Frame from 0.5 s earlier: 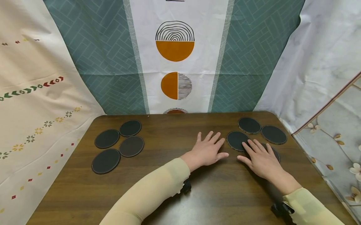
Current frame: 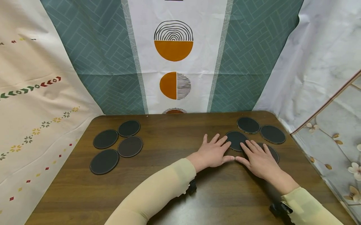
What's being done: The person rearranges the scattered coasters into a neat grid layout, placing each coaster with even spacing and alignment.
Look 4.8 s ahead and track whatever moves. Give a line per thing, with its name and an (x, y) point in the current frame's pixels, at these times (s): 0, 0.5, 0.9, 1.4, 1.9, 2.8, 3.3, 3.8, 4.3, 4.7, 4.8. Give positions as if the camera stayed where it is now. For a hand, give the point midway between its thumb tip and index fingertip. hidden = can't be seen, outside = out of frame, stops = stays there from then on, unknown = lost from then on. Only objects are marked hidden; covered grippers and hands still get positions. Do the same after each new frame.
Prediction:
black round coaster: (237, 141) (234, 141) (229, 141) (222, 142) (212, 143) (200, 141) (197, 134) (195, 132) (195, 135) (194, 140) (194, 141)
left hand: (231, 150) (230, 152) (226, 153) (217, 154) unknown

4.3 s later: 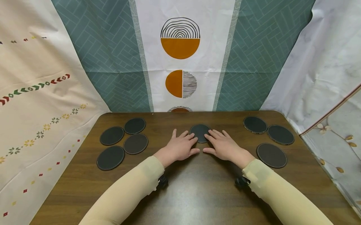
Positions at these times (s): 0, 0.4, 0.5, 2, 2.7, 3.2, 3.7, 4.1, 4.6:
black round coaster: (200, 134) (200, 139) (200, 140) (199, 144) (199, 144) (198, 147) stops
right hand: (203, 143) (204, 149) (204, 150) (202, 155) (202, 146) (200, 148) (200, 151) (210, 150) (235, 147)

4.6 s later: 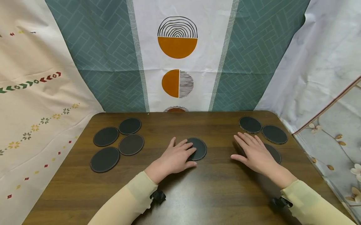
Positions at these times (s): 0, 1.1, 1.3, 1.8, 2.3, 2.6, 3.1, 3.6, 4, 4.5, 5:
dark brown round coaster: (267, 155) (267, 155) (267, 155) (267, 155) (264, 154) (256, 151) (238, 148) (226, 147) (222, 147) stops
right hand: (232, 147) (260, 154) (261, 155) (263, 154) (261, 152) (253, 150) (236, 147) (224, 148) (219, 148) stops

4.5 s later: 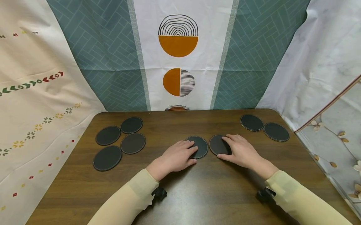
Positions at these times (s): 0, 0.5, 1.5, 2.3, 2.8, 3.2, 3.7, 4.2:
right hand: (219, 147) (218, 148) (219, 149) (221, 144) (231, 134) (239, 128) (244, 124) (246, 123)

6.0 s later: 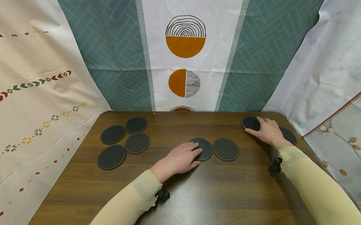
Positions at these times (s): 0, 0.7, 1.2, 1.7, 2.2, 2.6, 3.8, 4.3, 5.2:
black round coaster: (253, 125) (236, 124) (224, 125) (213, 127) (206, 128) (203, 128) hidden (198, 129) (198, 129)
right hand: (251, 123) (234, 123) (223, 125) (211, 126) (203, 127) (200, 128) unknown

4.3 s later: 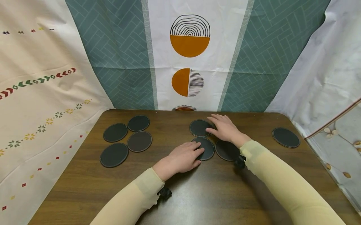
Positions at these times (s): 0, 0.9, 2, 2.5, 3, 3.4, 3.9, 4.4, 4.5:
black round coaster: (286, 137) (286, 137) (286, 137) (286, 137) (286, 137) (285, 138) (284, 137) (279, 134) (276, 134)

